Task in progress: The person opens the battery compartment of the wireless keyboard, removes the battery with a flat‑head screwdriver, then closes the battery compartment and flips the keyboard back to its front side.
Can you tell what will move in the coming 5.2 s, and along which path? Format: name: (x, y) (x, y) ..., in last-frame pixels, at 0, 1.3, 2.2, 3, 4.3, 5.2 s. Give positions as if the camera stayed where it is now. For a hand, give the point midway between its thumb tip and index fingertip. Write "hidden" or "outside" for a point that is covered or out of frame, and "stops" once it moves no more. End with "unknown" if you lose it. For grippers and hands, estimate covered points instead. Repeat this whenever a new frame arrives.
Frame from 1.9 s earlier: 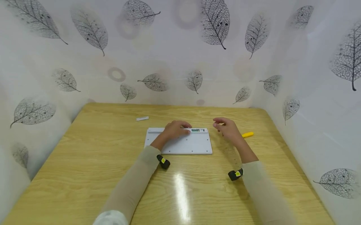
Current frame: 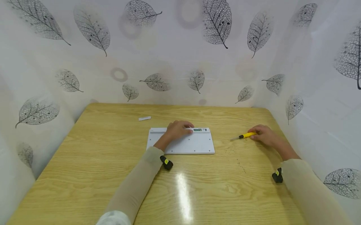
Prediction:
yellow-handled flat-head screwdriver: (244, 136) (242, 132) (234, 127) (218, 122) (208, 119) (212, 121)
right hand: (249, 134) (250, 127) (240, 118) (225, 113) (211, 110) (217, 113)

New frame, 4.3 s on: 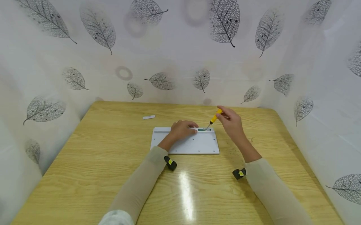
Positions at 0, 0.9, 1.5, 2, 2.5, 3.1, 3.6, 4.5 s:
yellow-handled flat-head screwdriver: (214, 119) (218, 121) (221, 126) stops
right hand: (217, 111) (223, 113) (231, 120) (231, 124) (232, 123) (234, 122) (237, 120) (232, 121)

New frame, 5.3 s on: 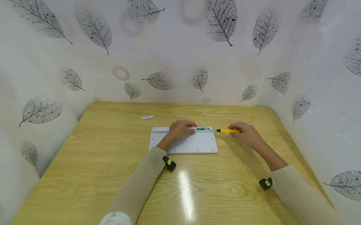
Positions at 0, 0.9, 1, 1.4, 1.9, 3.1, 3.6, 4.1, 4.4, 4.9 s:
yellow-handled flat-head screwdriver: (222, 131) (225, 133) (229, 132) (245, 132) (258, 137) stops
right hand: (229, 131) (230, 136) (233, 135) (248, 136) (260, 141) (262, 141) (252, 130) (224, 126) (214, 127) (209, 129)

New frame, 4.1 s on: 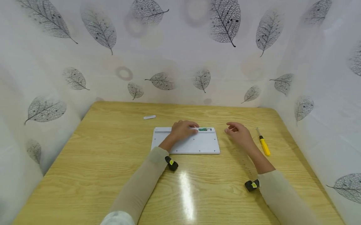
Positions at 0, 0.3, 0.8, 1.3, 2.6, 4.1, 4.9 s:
small green battery: (203, 129) (203, 129) (203, 129) (203, 129) (205, 129) (197, 122) (178, 118)
left hand: (198, 128) (198, 128) (198, 128) (198, 128) (205, 130) (200, 122) (179, 119)
right hand: (226, 127) (216, 127) (211, 129) stops

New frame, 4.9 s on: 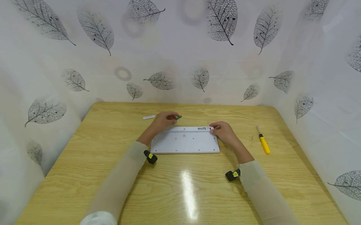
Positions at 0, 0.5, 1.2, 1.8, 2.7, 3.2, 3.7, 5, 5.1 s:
small green battery: (177, 117) (163, 118) (161, 119) stops
white battery compartment cover: (149, 117) (149, 117) (149, 117) (149, 117) (149, 117) (151, 117) (150, 117) (170, 118) (173, 119)
left hand: (178, 119) (163, 118) (160, 120) (160, 120) (148, 116) (149, 116) (148, 116) (168, 118) (171, 119)

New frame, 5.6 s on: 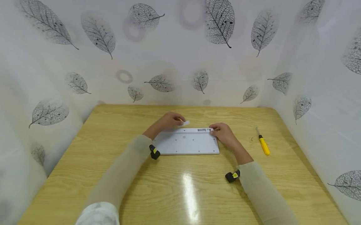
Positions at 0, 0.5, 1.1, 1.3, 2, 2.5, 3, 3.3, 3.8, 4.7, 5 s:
white battery compartment cover: (185, 123) (195, 126) (205, 127) (206, 127) (208, 129) (208, 129) (208, 130) (208, 130) (208, 130) (210, 130) hidden
left hand: (184, 123) (194, 124) (203, 126) (204, 126) (205, 128) (205, 129) (205, 129) (205, 129) (205, 129) (209, 130) (213, 130)
right hand: (210, 129) (210, 129) (210, 130) (210, 129) (210, 130) (210, 129) (210, 130) (210, 129) (210, 130) (215, 137) (216, 142)

